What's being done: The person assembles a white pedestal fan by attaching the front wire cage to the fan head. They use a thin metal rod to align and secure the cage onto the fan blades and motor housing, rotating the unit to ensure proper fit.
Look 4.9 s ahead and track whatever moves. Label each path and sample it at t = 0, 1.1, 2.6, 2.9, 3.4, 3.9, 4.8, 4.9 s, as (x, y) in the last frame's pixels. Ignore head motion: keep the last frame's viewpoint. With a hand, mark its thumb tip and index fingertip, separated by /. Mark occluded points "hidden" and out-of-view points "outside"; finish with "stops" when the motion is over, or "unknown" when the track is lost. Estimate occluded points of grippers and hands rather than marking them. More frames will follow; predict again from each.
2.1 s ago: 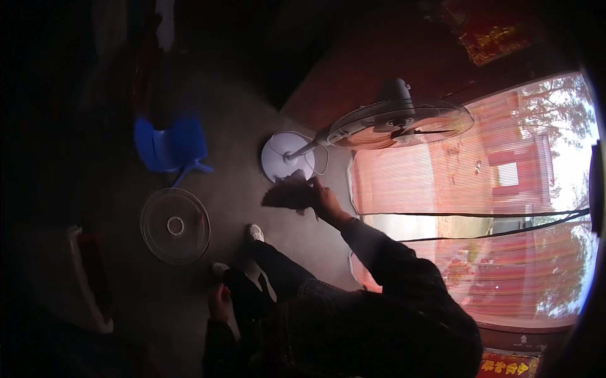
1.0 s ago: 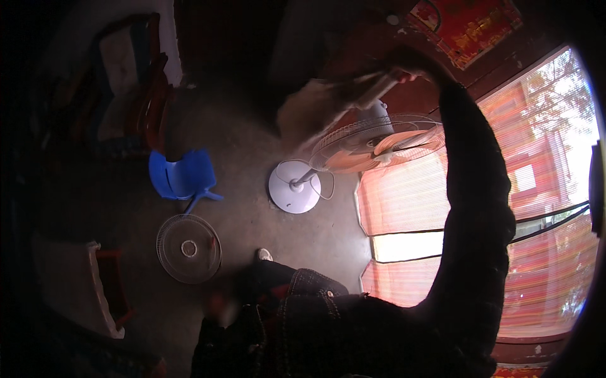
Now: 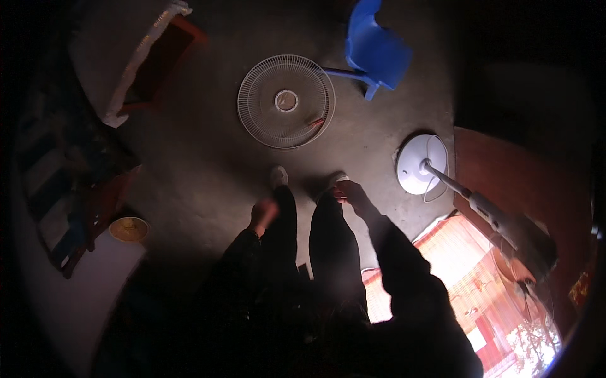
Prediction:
white wire front fan cage: (286, 101) (286, 101) (299, 126) (338, 137) (349, 225) (394, 322) (486, 320) (492, 314)
tan plastic cage rim ring: (286, 103) (286, 103) (273, 188) (250, 213) (265, 214) (291, 248) (416, 190) (420, 190)
long thin metal screwdriver: (312, 125) (305, 129) (346, 204) (333, 247) (333, 275) (455, 354) outside outside
left hand: (275, 203)/(274, 203) (273, 150)/(274, 150) (250, 189)/(253, 189) (260, 187)/(266, 189) (261, 189)/(267, 194) (313, 243)/(320, 244) (477, 256)/(483, 235) (487, 255)/(489, 229)
right hand: (339, 183)/(335, 187) (310, 130)/(308, 126) (341, 222)/(342, 214) (338, 252)/(346, 237) (344, 273)/(354, 276) (425, 349)/(426, 338) outside (487, 377)/(485, 372)

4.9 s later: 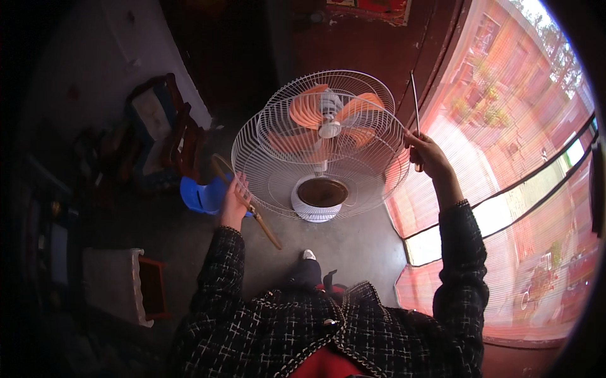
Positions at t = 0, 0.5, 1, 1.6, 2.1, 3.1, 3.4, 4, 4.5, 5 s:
white wire front fan cage: (320, 157) (316, 153) (305, 151) (303, 153) (302, 153) (292, 186) (281, 184) (272, 214) (280, 220) (295, 224)
tan plastic cage rim ring: (247, 202) (271, 205) (238, 200) (247, 203) (241, 200) (246, 222) (237, 232) (256, 227) (275, 227) (297, 224)
long thin metal screwdriver: (416, 120) (412, 115) (396, 102) (398, 107) (399, 107) (369, 140) (308, 163) (269, 184) (256, 192) (267, 190)
left hand: (234, 177)/(241, 172) (235, 179)/(239, 174) (222, 179)/(225, 173) (223, 180)/(226, 173) (221, 180)/(223, 173) (215, 192)/(221, 186) (215, 206)/(224, 206) (243, 202)/(248, 205) (249, 204)/(252, 205) (257, 203)/(260, 205)
right hand: (408, 132)/(405, 138) (402, 128)/(401, 131) (385, 115)/(384, 117) (384, 122)/(385, 126) (383, 123)/(384, 124) (366, 165)/(368, 167) (315, 183)/(318, 184) (271, 201)/(274, 204) (266, 207)/(268, 212) (280, 207)/(279, 209)

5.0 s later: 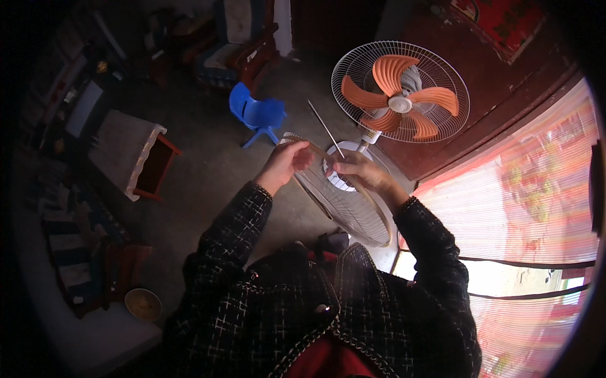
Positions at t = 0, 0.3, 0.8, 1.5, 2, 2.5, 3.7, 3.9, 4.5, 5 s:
white wire front fan cage: (336, 191) (326, 180) (330, 172) (350, 179) (376, 191) (369, 170) (354, 161) (354, 159) (363, 168) (367, 175)
tan plastic cage rim ring: (336, 189) (329, 176) (333, 168) (351, 177) (378, 188) (369, 173) (356, 160) (356, 158) (364, 166) (371, 171)
long thin metal screwdriver: (329, 133) (324, 130) (338, 108) (393, 100) (437, 101) (412, 87) (424, 85) (420, 88) (392, 88) (387, 89)
left hand: (305, 142)/(307, 145) (303, 134)/(304, 140) (289, 129)/(286, 101) (301, 115)/(305, 112) (310, 110)/(318, 108) (297, 96)/(305, 92) (291, 109)/(295, 97) (291, 111)/(294, 96) (360, 123)/(373, 112) (366, 113)/(369, 108)
right hand: (336, 165)/(330, 164) (335, 178)/(329, 160) (352, 163)/(345, 143) (408, 169)/(396, 139) (440, 182)/(435, 160) (421, 162)/(410, 131) (424, 157)/(421, 133) (423, 158)/(422, 134) (407, 159)/(403, 132) (397, 169)/(404, 133)

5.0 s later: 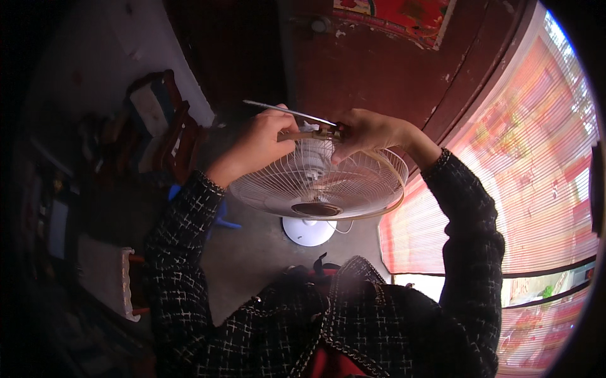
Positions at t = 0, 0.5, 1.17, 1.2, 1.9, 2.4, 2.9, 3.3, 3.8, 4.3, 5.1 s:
white wire front fan cage: (317, 181) (316, 179) (318, 175) (318, 174) (318, 171) (317, 178) (313, 179) (309, 180) (302, 181) stops
tan plastic cage rim ring: (318, 177) (311, 182) (313, 182) (313, 183) (318, 170) (316, 184) (314, 176) (311, 177) (309, 180) (308, 185) (304, 176)
long thin metal screwdriver: (295, 113) (330, 92) (347, 104) (347, 104) (332, 146) (360, 120) (342, 131) (338, 135) (340, 130) (351, 120) (347, 140)
right hand: (334, 163)/(325, 137) (353, 148)/(348, 123) (366, 141)/(365, 136) (367, 140)/(365, 135) (360, 164)/(363, 153) (369, 154)/(376, 147) (369, 153)/(368, 141) (368, 155)/(360, 142) (365, 148)/(364, 138) stops

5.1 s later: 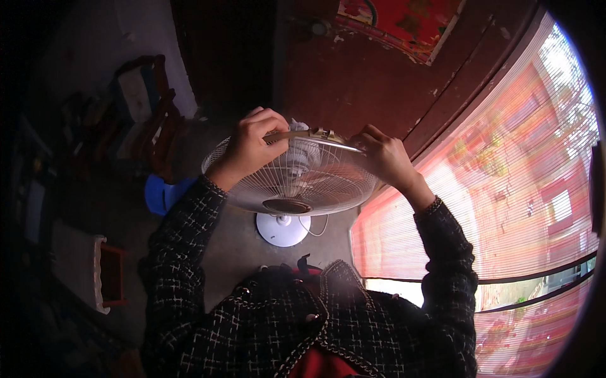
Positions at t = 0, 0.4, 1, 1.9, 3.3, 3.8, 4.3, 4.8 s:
long thin metal screwdriver: (336, 145) (343, 119) (321, 143) (322, 131) (331, 114) (336, 119) (349, 109) (377, 98)
left hand: (284, 136)/(283, 132) (292, 141)/(289, 136) (289, 141)/(290, 133) (287, 138)/(286, 133) (279, 133)/(280, 125) (283, 141)/(283, 132) (221, 159)/(226, 146) (224, 185)/(229, 175)
right hand: (354, 154)/(352, 142) (355, 150)/(349, 135) (350, 152)/(342, 140) (341, 148)/(339, 137) (348, 137)/(353, 131) (351, 140)/(356, 136) (355, 136)/(360, 132) (374, 131)/(378, 128)

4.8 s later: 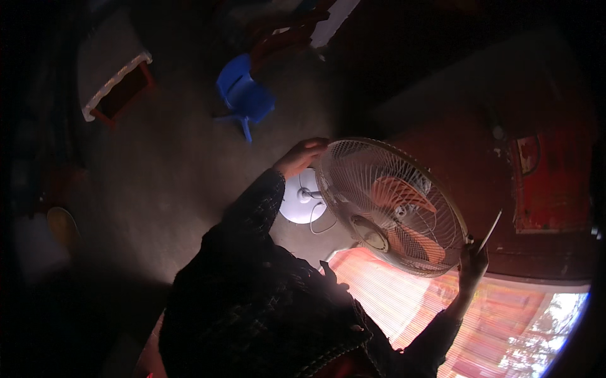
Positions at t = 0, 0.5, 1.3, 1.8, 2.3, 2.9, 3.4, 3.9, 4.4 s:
white wire front fan cage: (388, 208) (388, 207) (388, 211) (389, 208) (391, 208) (385, 215) (380, 209) (417, 240) (427, 247)
tan plastic cage rim ring: (390, 207) (389, 207) (390, 209) (390, 207) (392, 207) (386, 214) (380, 209) (419, 241) (425, 250)
long thin metal screwdriver: (490, 232) (493, 242) (495, 236) (499, 236) (497, 241) (465, 243) (451, 227) (449, 214) (459, 212)
left hand: (325, 147)/(334, 142) (325, 150)/(333, 146) (306, 181)/(325, 185) (310, 182)/(325, 181) (310, 182)/(326, 179) (323, 193)/(324, 186) (306, 176)/(307, 169) (424, 221)/(438, 207) (453, 217)/(461, 215)
right hand: (466, 248)/(468, 248) (465, 252)/(468, 248) (467, 246)/(470, 244) (467, 246)/(471, 244) (473, 246)/(477, 245) (463, 249)/(467, 247) (455, 247)/(463, 243) (453, 240)/(461, 237) (456, 240)/(462, 236)

